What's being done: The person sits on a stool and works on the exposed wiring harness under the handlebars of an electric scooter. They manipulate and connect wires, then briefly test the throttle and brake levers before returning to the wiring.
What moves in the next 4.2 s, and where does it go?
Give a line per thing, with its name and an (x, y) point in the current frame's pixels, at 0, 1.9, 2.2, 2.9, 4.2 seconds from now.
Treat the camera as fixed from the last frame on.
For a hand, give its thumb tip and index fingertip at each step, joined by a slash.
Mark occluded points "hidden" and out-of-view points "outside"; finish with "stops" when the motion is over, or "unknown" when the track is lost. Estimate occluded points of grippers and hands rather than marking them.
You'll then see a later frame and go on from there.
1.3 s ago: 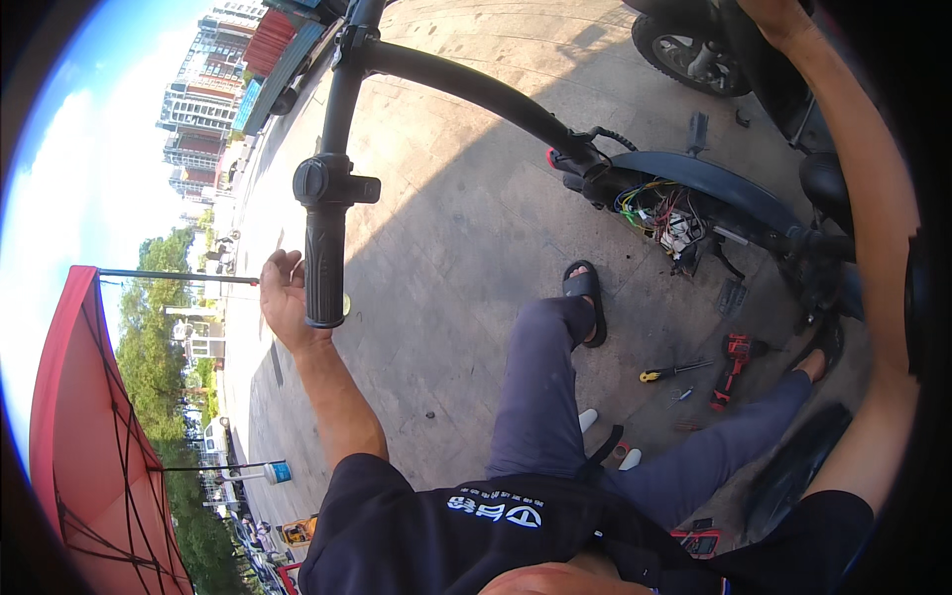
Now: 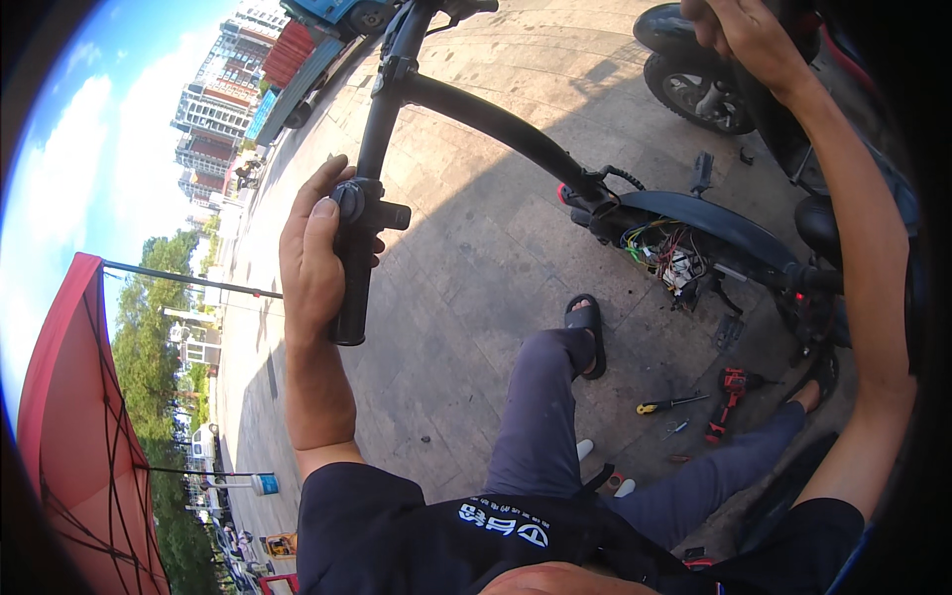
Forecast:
round black dial cap: (347, 201) (326, 195) (334, 206) (341, 202) (347, 201)
left hand: (328, 198)/(348, 168) (349, 217)/(336, 184) (368, 223)/(336, 173) (343, 213)/(335, 187) (344, 212)/(335, 190)

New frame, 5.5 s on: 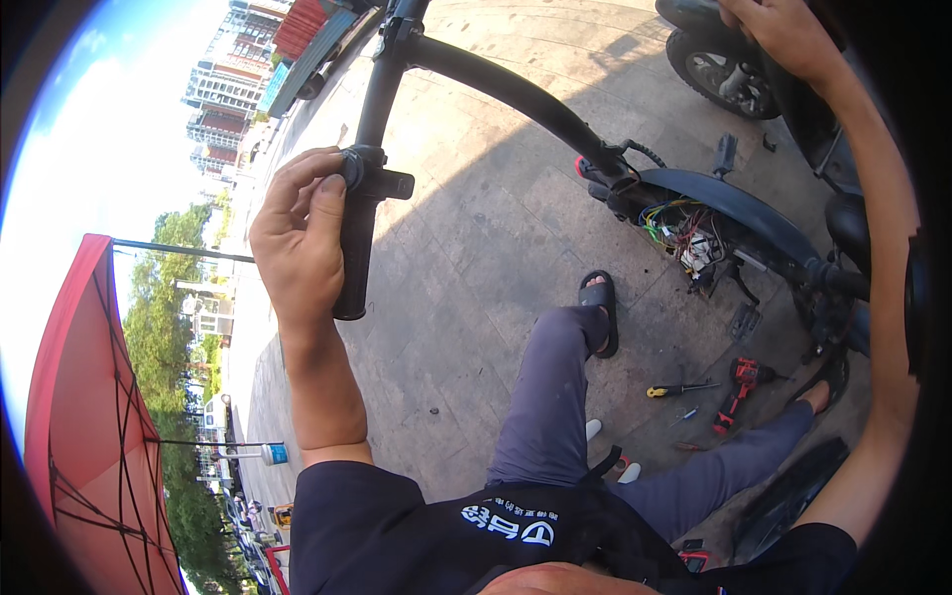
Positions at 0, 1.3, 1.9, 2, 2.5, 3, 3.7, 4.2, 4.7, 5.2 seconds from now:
left hand: (333, 180)/(338, 159) (337, 187)/(345, 167) (333, 185)/(339, 148) (328, 193)/(339, 154) (352, 188)/(348, 152) (346, 182)/(346, 160) (342, 191)/(354, 159) (341, 192)/(342, 159) (349, 189)/(333, 165) (341, 191)/(343, 155)
right hand: outside/(721, 4) outside/(722, 17) outside/(721, 18) outside/(722, 15) (714, 4)/(733, 24) (713, 2)/(734, 22) (717, 6)/(730, 22) (713, 1)/(728, 24) (714, 1)/(725, 23) (721, 10)/(730, 21)

